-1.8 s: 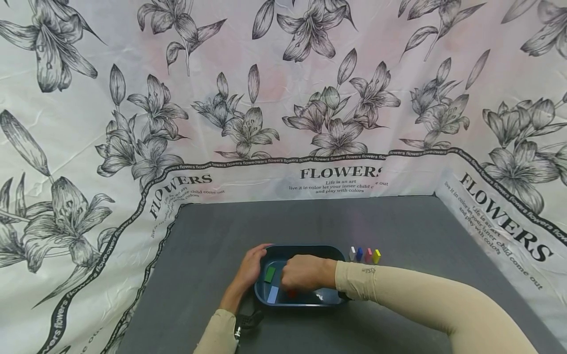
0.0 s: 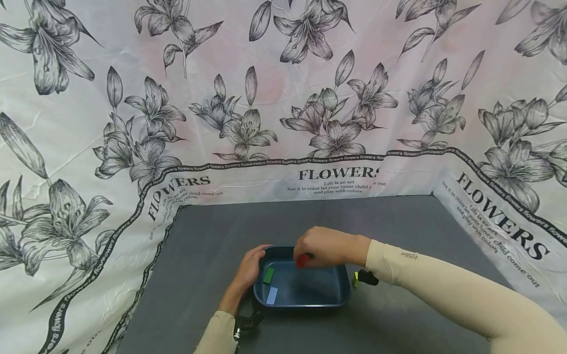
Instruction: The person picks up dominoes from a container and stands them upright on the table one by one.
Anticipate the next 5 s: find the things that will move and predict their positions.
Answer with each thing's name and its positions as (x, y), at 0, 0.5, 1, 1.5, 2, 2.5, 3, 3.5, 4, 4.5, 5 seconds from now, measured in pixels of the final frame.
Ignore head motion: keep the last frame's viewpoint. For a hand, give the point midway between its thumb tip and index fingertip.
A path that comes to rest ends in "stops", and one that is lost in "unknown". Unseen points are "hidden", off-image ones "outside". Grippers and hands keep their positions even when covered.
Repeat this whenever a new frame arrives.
red domino: (302, 261) (316, 247) (330, 238) (351, 237) (365, 239) (372, 252) (372, 266) (365, 276) stops
right hand: (304, 264) (320, 251) (334, 243) (354, 240) (367, 240) (374, 255) (375, 267) (368, 275) stops

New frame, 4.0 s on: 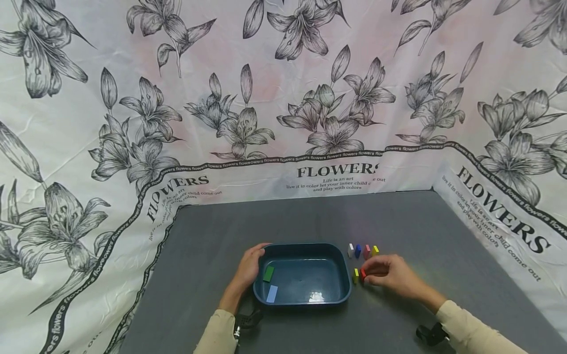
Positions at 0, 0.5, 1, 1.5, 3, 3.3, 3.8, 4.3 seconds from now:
right hand: (366, 274) (367, 275) (368, 276) (370, 275) (371, 244) (364, 238) (345, 232) (324, 236)

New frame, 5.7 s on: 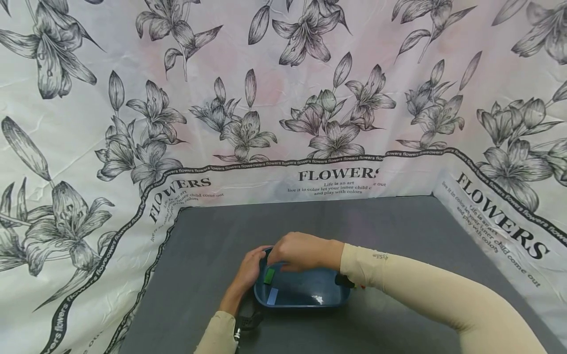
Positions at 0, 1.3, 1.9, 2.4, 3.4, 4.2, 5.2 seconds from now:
green domino: (268, 276) hidden hidden hidden hidden (294, 249) (351, 225)
right hand: (280, 269) (278, 279) (277, 279) (277, 276) (279, 276) (298, 250) (354, 229)

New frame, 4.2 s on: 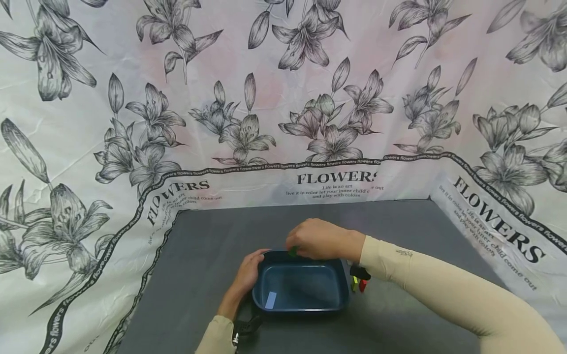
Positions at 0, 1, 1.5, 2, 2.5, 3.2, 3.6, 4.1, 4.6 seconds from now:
green domino: (293, 252) (350, 227) (364, 231) (373, 238) (377, 251) (376, 271) (373, 279) (370, 282) (369, 282)
right hand: (297, 253) (353, 231) (370, 233) (376, 239) (381, 251) (379, 270) (377, 276) (373, 279) (372, 280)

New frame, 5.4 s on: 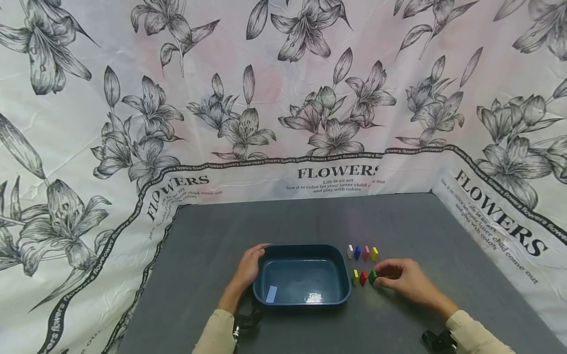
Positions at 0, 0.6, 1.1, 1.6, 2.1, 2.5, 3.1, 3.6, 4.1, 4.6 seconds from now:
right hand: (377, 274) (378, 274) (387, 268) (385, 250) (361, 239) (340, 241) (308, 251) (288, 262) (277, 274) (277, 286)

